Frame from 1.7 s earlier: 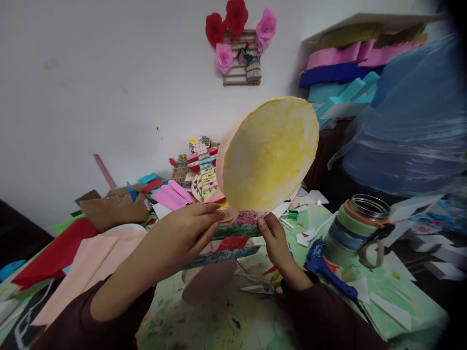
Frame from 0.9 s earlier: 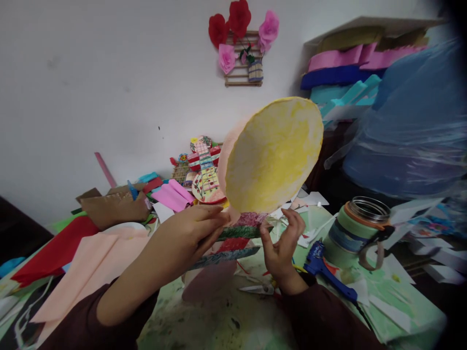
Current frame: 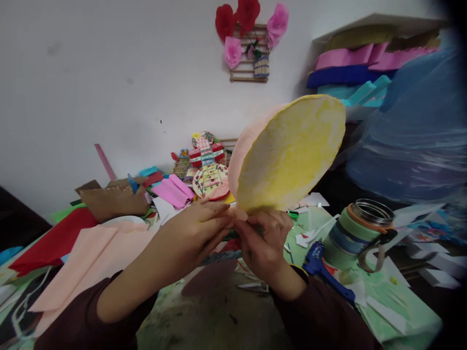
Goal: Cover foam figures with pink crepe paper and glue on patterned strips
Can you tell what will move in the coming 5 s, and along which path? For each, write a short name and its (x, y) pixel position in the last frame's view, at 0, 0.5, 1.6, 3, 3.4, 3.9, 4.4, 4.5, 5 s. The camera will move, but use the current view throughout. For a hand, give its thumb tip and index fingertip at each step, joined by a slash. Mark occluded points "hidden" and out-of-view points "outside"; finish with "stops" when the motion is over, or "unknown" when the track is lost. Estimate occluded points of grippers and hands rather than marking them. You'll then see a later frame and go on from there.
pink foam figure with yellow disc and patterned strips: (264, 185) (267, 187) (258, 184) (261, 185) (262, 185) (258, 185) (256, 185) (256, 185) (250, 176)
left hand: (229, 230)/(241, 223) (227, 232)/(244, 216) (217, 231)/(233, 219) (218, 233)/(236, 229) (217, 232)/(231, 231) (216, 225)/(230, 219) (217, 221)/(233, 214) (217, 221)/(233, 215) (215, 222)/(227, 216)
right hand: (242, 224)/(233, 222) (245, 218)/(242, 223) (271, 210)/(265, 221) (271, 216)/(274, 230) (272, 218)/(273, 231) (270, 216)/(270, 229) (271, 216)/(268, 229) (270, 216)/(268, 229) (268, 208)/(268, 219)

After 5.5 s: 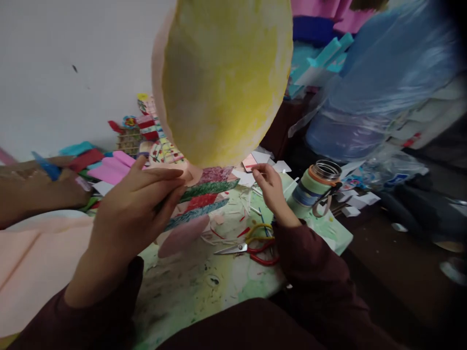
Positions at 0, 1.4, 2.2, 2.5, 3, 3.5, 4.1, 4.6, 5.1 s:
pink foam figure with yellow disc and patterned strips: (208, 131) (188, 133) (235, 143) (230, 141) (229, 141) (229, 141) (231, 141) (231, 141) (210, 135)
blue hot glue gun: hidden (300, 210) (250, 237) (254, 226) (252, 220) (251, 223) (249, 225) (247, 228) (251, 234)
left hand: (181, 192)/(190, 180) (166, 184)/(173, 176) (196, 194)/(204, 187) (194, 189)/(202, 186) (194, 192)/(202, 187) (194, 191)/(202, 185) (194, 191)/(203, 186) (192, 188)/(203, 183) (174, 182)/(186, 177)
right hand: (253, 172)/(252, 174) (295, 216)/(299, 208) (225, 262)/(231, 235) (229, 244)/(240, 233) (228, 232)/(245, 232) (225, 234)/(246, 235) (223, 239)/(241, 236) (218, 243)/(239, 237) (242, 233)/(251, 236)

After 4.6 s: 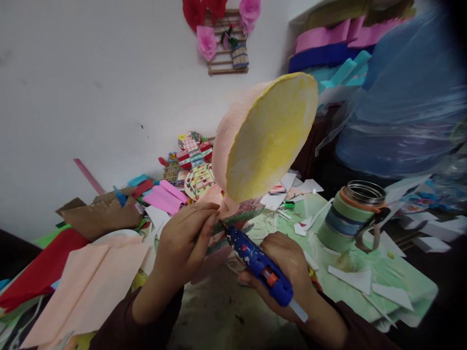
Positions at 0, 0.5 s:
pink foam figure with yellow disc and patterned strips: (245, 175) (227, 171)
blue hot glue gun: (258, 264) (271, 268)
left hand: (212, 219)/(221, 214) (199, 213)/(208, 208)
right hand: (235, 277)/(258, 271) (264, 265)/(275, 271)

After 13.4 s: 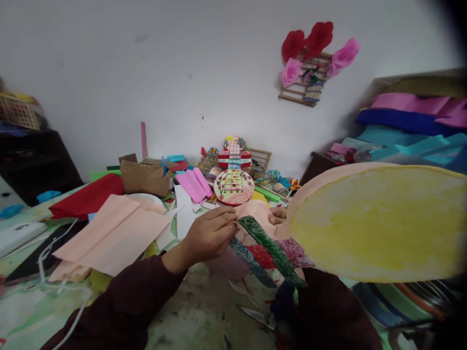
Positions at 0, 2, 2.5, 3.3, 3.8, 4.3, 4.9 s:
pink foam figure with yellow disc and patterned strips: (317, 231) (317, 231) (318, 232) outside outside outside (309, 329)
left hand: (235, 230)/(240, 231) (261, 201)/(254, 209) (262, 201)/(251, 211) (257, 268)/(265, 262) (242, 264)/(243, 263) (225, 280)/(246, 271) (233, 207)/(243, 221)

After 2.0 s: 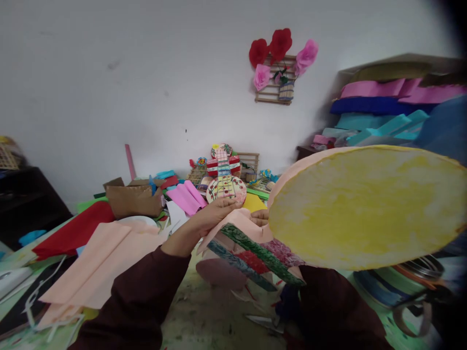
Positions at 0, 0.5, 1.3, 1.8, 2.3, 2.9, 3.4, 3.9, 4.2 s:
pink foam figure with yellow disc and patterned strips: (303, 224) (304, 225) (332, 346) outside outside (309, 325) (309, 325) (316, 326) hidden
left hand: (246, 205)/(241, 213) (246, 204)/(239, 215) (248, 273)/(257, 265) (238, 271)/(239, 270) (221, 291)/(241, 278) (222, 215)/(233, 227) (227, 219)/(233, 228) (242, 342)/(264, 293) unknown

